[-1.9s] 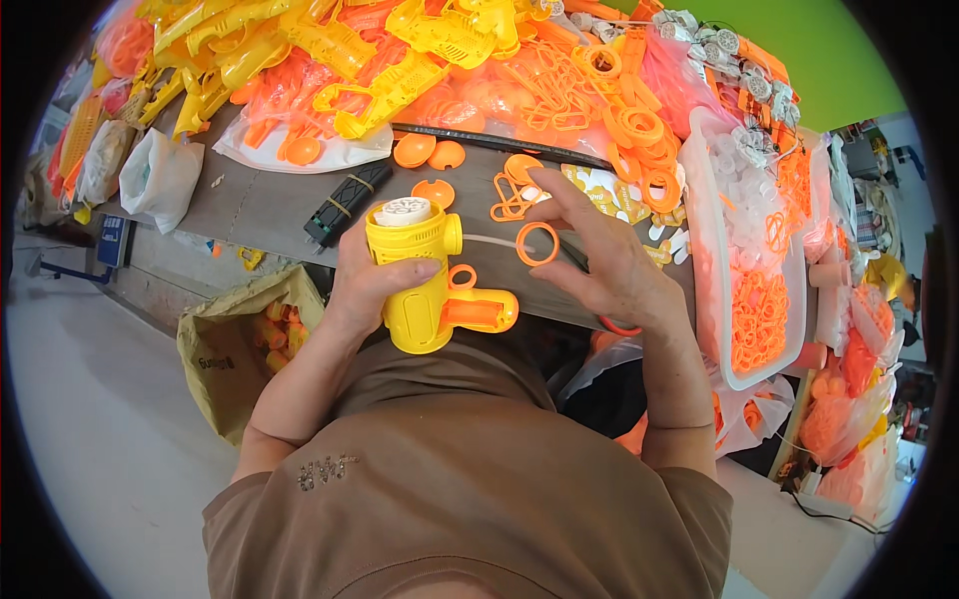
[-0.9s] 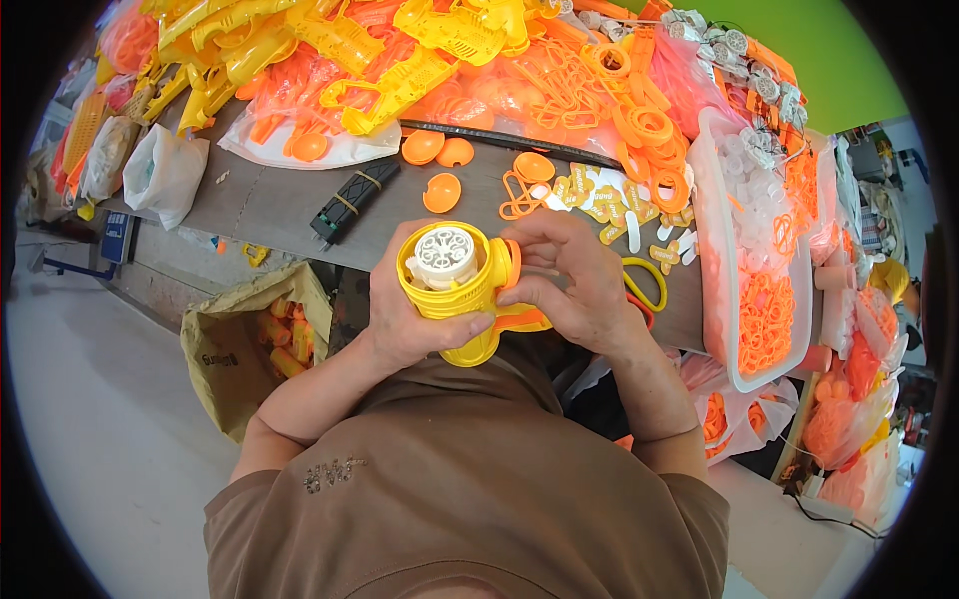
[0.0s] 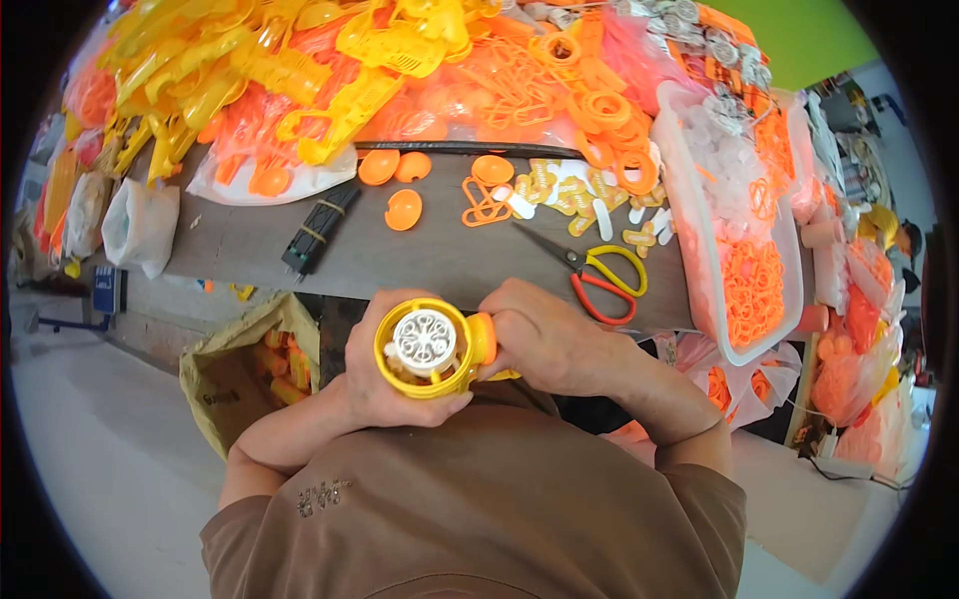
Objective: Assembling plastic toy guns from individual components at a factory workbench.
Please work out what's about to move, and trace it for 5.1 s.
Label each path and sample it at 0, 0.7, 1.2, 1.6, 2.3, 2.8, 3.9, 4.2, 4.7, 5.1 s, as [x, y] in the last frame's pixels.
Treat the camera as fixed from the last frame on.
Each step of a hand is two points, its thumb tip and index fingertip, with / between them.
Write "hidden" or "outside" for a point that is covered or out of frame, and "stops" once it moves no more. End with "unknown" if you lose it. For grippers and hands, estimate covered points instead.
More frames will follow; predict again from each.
yellow toy bubble gun: [427, 349] [426, 306] [439, 315] [447, 319] [447, 345] [446, 358] [438, 309] [446, 303] [435, 293] [431, 302]
small orange ring: [485, 338] [468, 263] [495, 291] [508, 305] [496, 339] [494, 329] [495, 352] [494, 343] [485, 321] [482, 326]
orange nozzle collar: hidden [603, 109] [544, 154] [458, 261] [452, 292] [453, 312] [530, 289] [535, 279] [512, 261] [505, 270]
left hand: [462, 399]/[429, 301] [430, 316]/[445, 242] [464, 325]/[466, 257] [475, 329]/[480, 264] [476, 343]/[453, 255] [470, 362]/[454, 285] [396, 315]/[390, 273] [410, 319]/[396, 274] [243, 174]/[239, 170] [268, 179]/[252, 185]
right hand: [482, 373]/[495, 344] [625, 122]/[625, 100] [554, 193]/[553, 152] [475, 279]/[436, 235] [467, 308]/[441, 270] [472, 345]/[471, 306] [515, 306]/[502, 248] [539, 293]/[509, 249] [516, 263]/[496, 240] [501, 277]/[485, 248]

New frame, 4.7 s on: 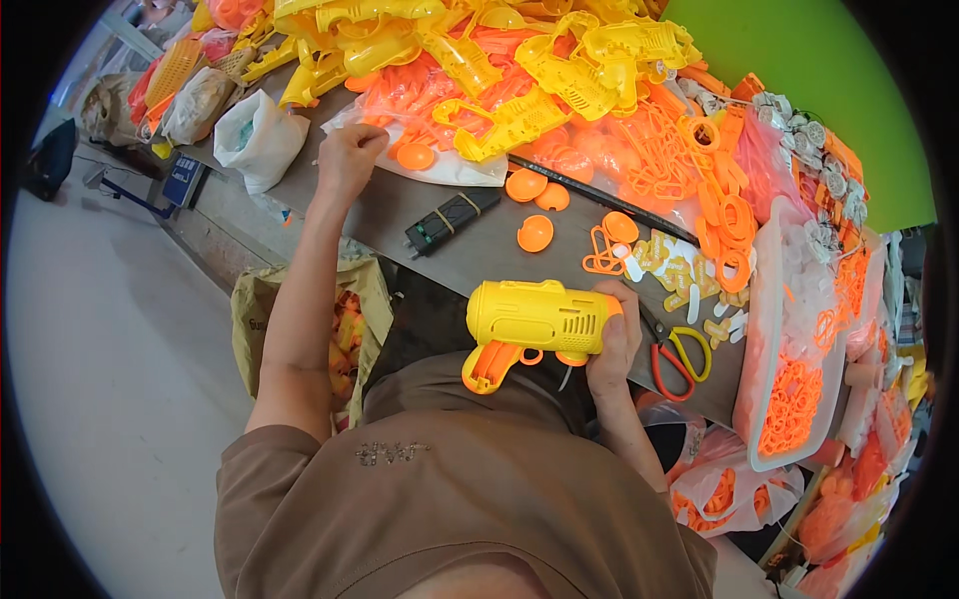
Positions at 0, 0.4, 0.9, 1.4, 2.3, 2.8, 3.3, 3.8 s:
yellow toy bubble gun: [536, 317] [531, 324] [529, 323] [530, 324] [531, 330] [517, 337] [525, 334] [544, 307]
small orange ring: [571, 358] [568, 361] [567, 361] [567, 361] [560, 363] [552, 370] [556, 368] [580, 350]
orange nozzle collar: [613, 314] [605, 320] [605, 319] [604, 320] [585, 319] [569, 321] [576, 320] [623, 307]
orange top rail strip: hidden hidden [402, 151] [397, 154] [522, 297] [506, 311] [523, 291] [541, 269]
left hand: [383, 135]/[379, 130] [403, 149]/[384, 149] [380, 159]/[373, 160] [368, 173]/[379, 159] [514, 312]/[526, 286] [507, 371]/[504, 301] [520, 362]/[525, 291] [522, 345]/[513, 246]
right hand: [618, 318]/[603, 290] [602, 326]/[592, 294] [600, 328]/[591, 292] [597, 331]/[593, 292] [579, 322]/[578, 291] [571, 324]/[569, 298] [573, 324]/[575, 297] [626, 307]/[610, 279]

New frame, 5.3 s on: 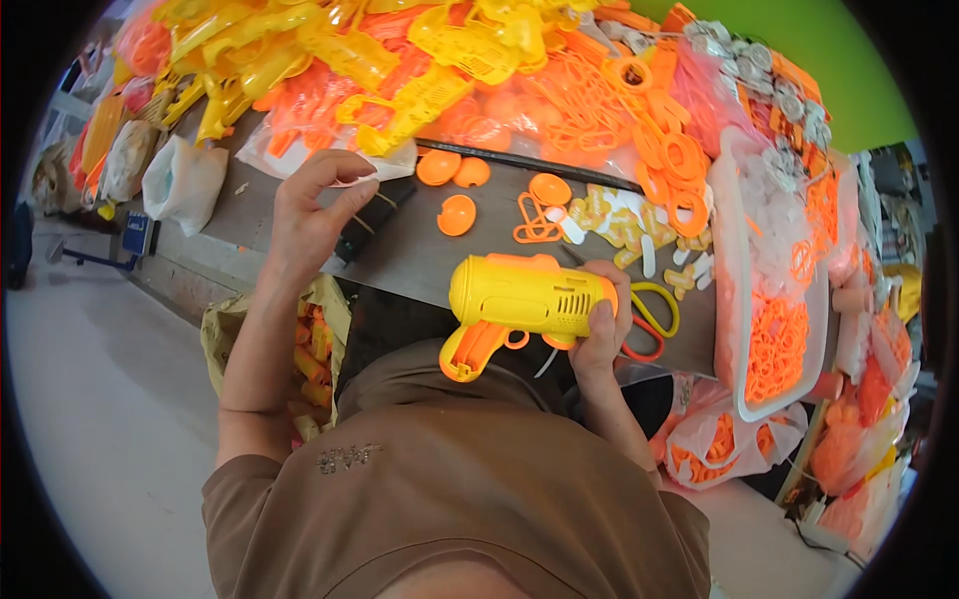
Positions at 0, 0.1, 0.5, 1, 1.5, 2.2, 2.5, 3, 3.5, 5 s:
yellow toy bubble gun: [524, 297] [537, 288] [530, 301] [589, 303] [573, 312] [569, 314] [569, 311] [571, 311] [576, 310] [517, 291]
small orange ring: [559, 340] [566, 335] [561, 346] [610, 356] [596, 361] [595, 359] [595, 358] [598, 356] [602, 356] [555, 342]
orange nozzle collar: [607, 298] [618, 292] [614, 307] [665, 320] [650, 328] [644, 323] [646, 323] [649, 319] [654, 317] [616, 291]
orange top rail strip: [524, 261] [543, 251] [531, 261] [605, 265] [578, 274] [569, 278] [570, 276] [574, 275] [584, 277] [520, 245]
left hand: [375, 191]/[370, 175] [410, 222]/[404, 198] [449, 230]/[451, 202] [593, 164]/[599, 150] [564, 110]/[571, 83] [550, 157]/[582, 128] [469, 85]/[485, 59] [425, 198]/[434, 175] [397, 185]/[403, 166] [402, 244]/[429, 243]
right hand: [604, 303]/[592, 268] [620, 297]/[599, 264] [607, 310]/[598, 274] [675, 323]/[651, 289] [646, 332]/[637, 295] [637, 333]/[632, 292] [639, 331]/[633, 291] [646, 326]/[638, 288] [652, 325]/[641, 288] [611, 292]/[598, 255]

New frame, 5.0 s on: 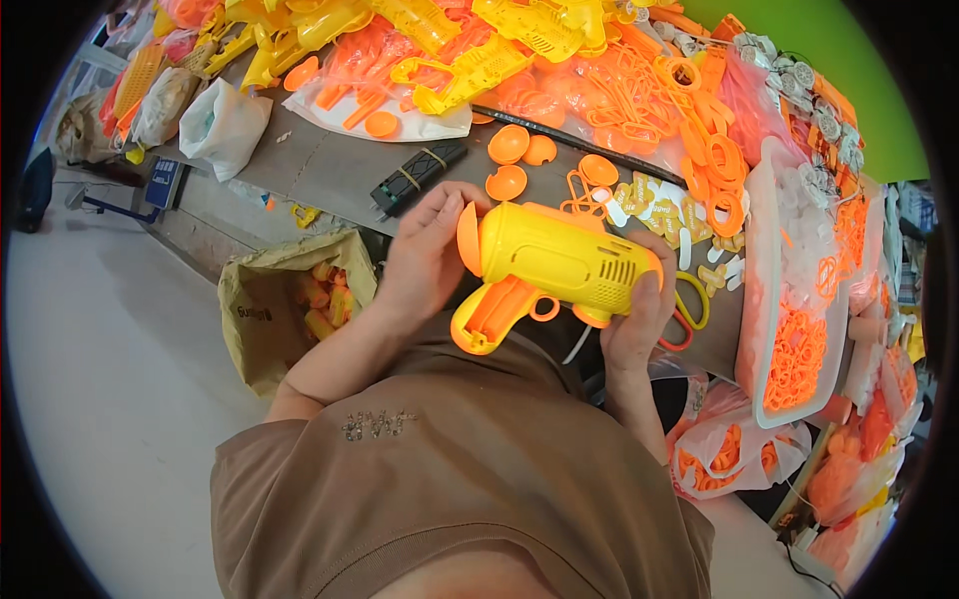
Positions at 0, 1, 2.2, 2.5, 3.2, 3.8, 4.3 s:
yellow toy bubble gun: [557, 262] [518, 373] [540, 220] [539, 208] [509, 211] [511, 210] [497, 214]
small orange ring: [590, 317] hidden [571, 260] hidden hidden hidden hidden
orange nozzle collar: [655, 273] [618, 417] [607, 228] [612, 210] hidden hidden hidden
orange top rail strip: [565, 217] [521, 354] [535, 183] [532, 180] hidden hidden hidden
orange dome end cap: [469, 238] [433, 363] [467, 219] [474, 204] [464, 215] hidden hidden
orange oval trim loop: [577, 189] [577, 189] [622, 194] [548, 241] [503, 209] [513, 211] [497, 217]
left hand: [451, 199]/[478, 202] [501, 265]/[556, 289] [509, 237]/[497, 182] [494, 275]/[481, 209] [484, 228]/[485, 189] [475, 209]/[485, 188] [479, 217]/[481, 191]
right hand: [651, 272]/[639, 237] [576, 422]/[595, 372] [630, 199]/[634, 199] [559, 266]/[568, 254] [536, 220]/[534, 211] [542, 229]/[526, 200] [528, 231]/[511, 206]

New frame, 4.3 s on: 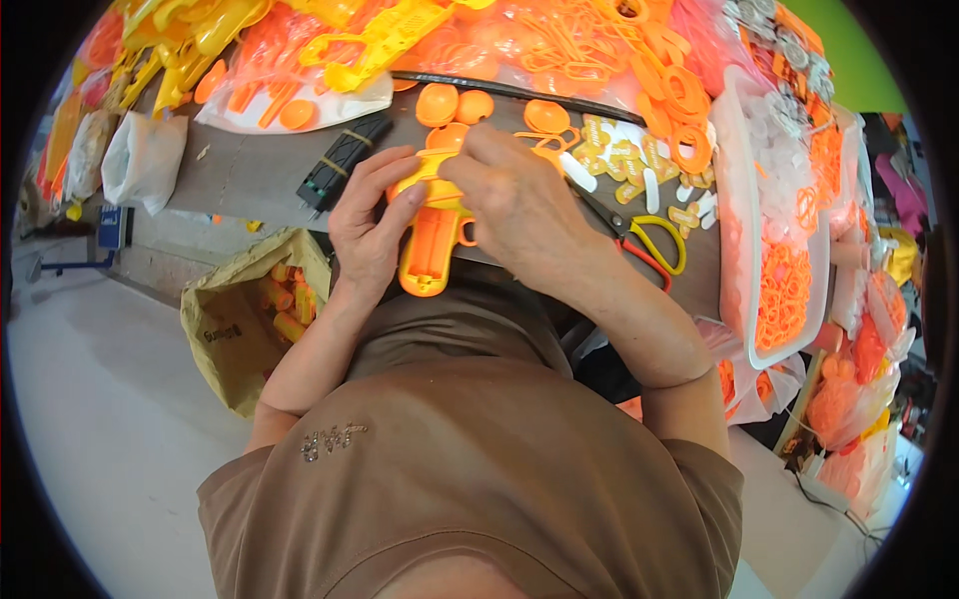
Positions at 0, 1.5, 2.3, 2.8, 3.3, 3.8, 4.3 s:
yellow toy bubble gun: [437, 186] [464, 164] [464, 164] [464, 164] [461, 166] [450, 169] [449, 169]
orange oval trim loop: [437, 190] hidden [440, 166] stops
yellow Bubble label: hidden [530, 217] [495, 272] [468, 227] [520, 141] [453, 164] [453, 168]
left hand: [420, 191]/[417, 163] [505, 210]/[512, 183] [485, 262]/[482, 263] [432, 209]/[447, 217] [407, 195]/[405, 166] [411, 202]/[421, 170] [414, 199]/[434, 167]
right hand: [475, 198]/[451, 175] [554, 231]/[553, 230] [500, 282]/[485, 222] [489, 249]/[496, 219] [539, 159]/[544, 138] [477, 173]/[473, 139] [477, 183]/[472, 140]

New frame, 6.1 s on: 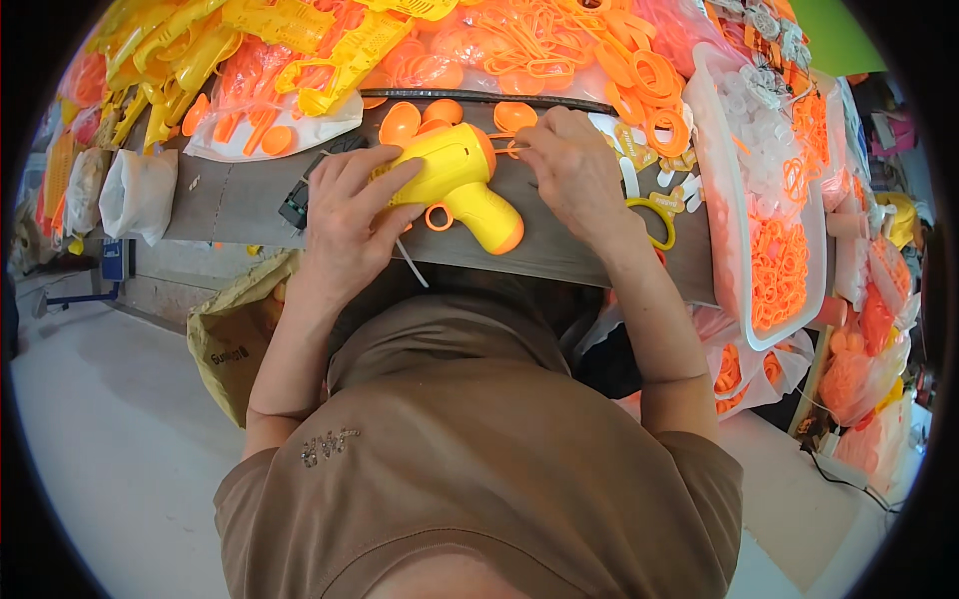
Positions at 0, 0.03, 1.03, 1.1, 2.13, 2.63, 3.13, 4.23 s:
yellow toy bubble gun: [442, 168] [442, 167] [423, 182] [423, 182] [436, 173] [412, 181] [433, 172] [436, 171]
orange oval trim loop: [506, 144] [507, 143] [430, 172] [432, 173] [442, 166] stops
yellow Bubble label: hidden hidden hidden hidden [567, 159] [503, 173] [512, 144] [447, 165]
left hand: [411, 212]/[412, 167] [410, 212]/[414, 168] [412, 210]/[406, 161] [412, 210]/[410, 162] [408, 201]/[385, 134] [478, 183]/[477, 138] [406, 200]/[408, 159] [399, 206]/[428, 172]
right hand: [518, 155]/[524, 136] [519, 157]/[525, 140] [458, 158]/[451, 151] [460, 156]/[449, 148] [577, 149]/[588, 139] [530, 177]/[536, 143] [529, 168]/[526, 131] [471, 163]/[467, 127]

